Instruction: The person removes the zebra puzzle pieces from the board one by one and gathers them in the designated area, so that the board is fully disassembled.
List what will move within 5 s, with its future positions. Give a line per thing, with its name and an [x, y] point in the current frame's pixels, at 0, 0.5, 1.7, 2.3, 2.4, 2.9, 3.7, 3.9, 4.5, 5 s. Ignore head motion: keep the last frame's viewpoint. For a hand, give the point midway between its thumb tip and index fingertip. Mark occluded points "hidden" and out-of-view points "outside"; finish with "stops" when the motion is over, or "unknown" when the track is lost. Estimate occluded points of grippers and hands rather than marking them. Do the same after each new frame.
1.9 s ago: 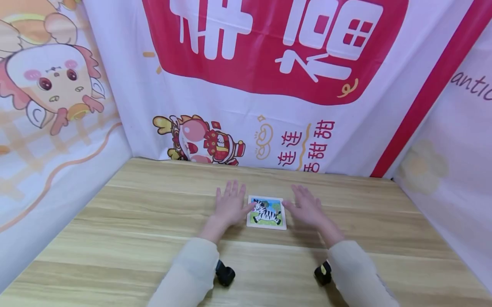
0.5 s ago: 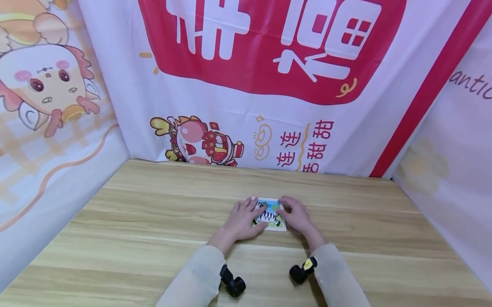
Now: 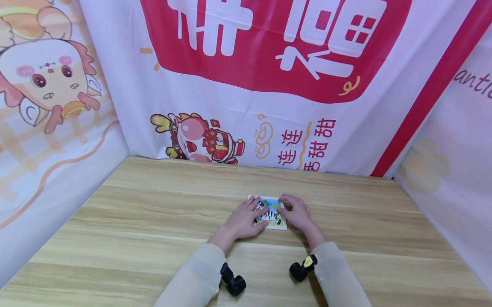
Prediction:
blue and green corner puzzle piece: [278, 203] [278, 203] [278, 203] [276, 202] [276, 202] [277, 202] [276, 201] [276, 201] [280, 199] [298, 198]
right hand: [274, 203] [273, 202] [272, 203] [273, 202] [273, 202] [274, 200] [273, 200] [274, 200] [280, 198] [297, 197]

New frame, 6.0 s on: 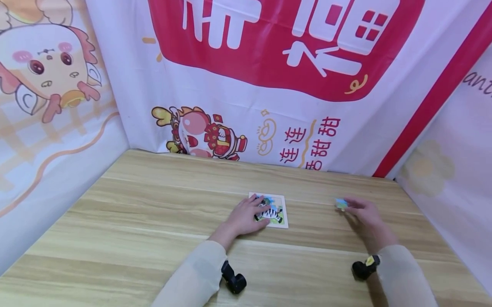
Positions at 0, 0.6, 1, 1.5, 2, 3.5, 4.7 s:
right hand: [338, 203] [346, 205] [344, 206] [344, 204] [344, 197] [276, 193] [268, 201]

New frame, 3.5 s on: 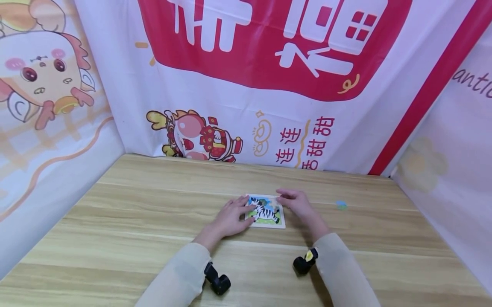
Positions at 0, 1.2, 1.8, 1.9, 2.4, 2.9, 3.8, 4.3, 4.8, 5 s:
right hand: [273, 194] [265, 202] stops

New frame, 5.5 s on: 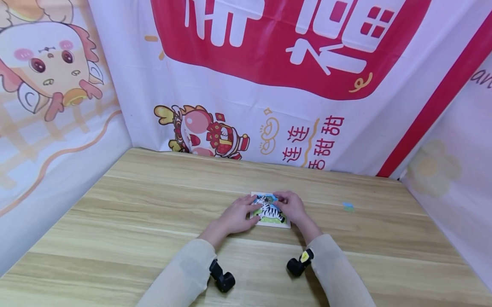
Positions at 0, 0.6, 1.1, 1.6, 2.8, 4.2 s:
blue puzzle piece with dark patch: [271, 199] [276, 195] [302, 192] [328, 194] [332, 202] [330, 205]
right hand: [269, 197] [276, 193] [301, 191] [325, 193] [331, 202] [322, 192]

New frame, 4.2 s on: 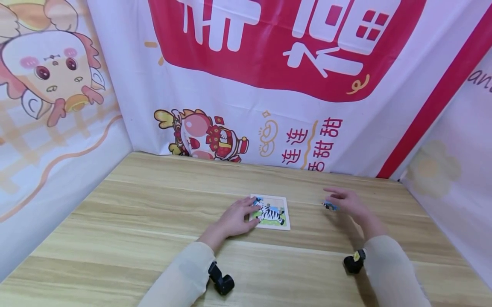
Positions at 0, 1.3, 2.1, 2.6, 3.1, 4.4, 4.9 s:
zebra head puzzle piece: [258, 201] [258, 201] [258, 201] [258, 201] [258, 202] [261, 199] [275, 193]
right hand: [321, 193] [267, 197] [258, 203] [258, 204] [257, 202] [260, 196] [275, 193]

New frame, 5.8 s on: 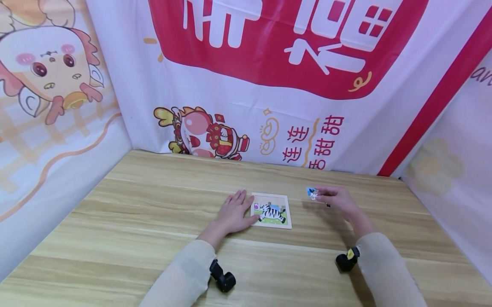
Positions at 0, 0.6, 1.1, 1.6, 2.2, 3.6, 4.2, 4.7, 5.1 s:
right hand: [310, 192] [315, 197] [311, 199] [310, 199] [311, 197] [284, 204] [279, 211] stops

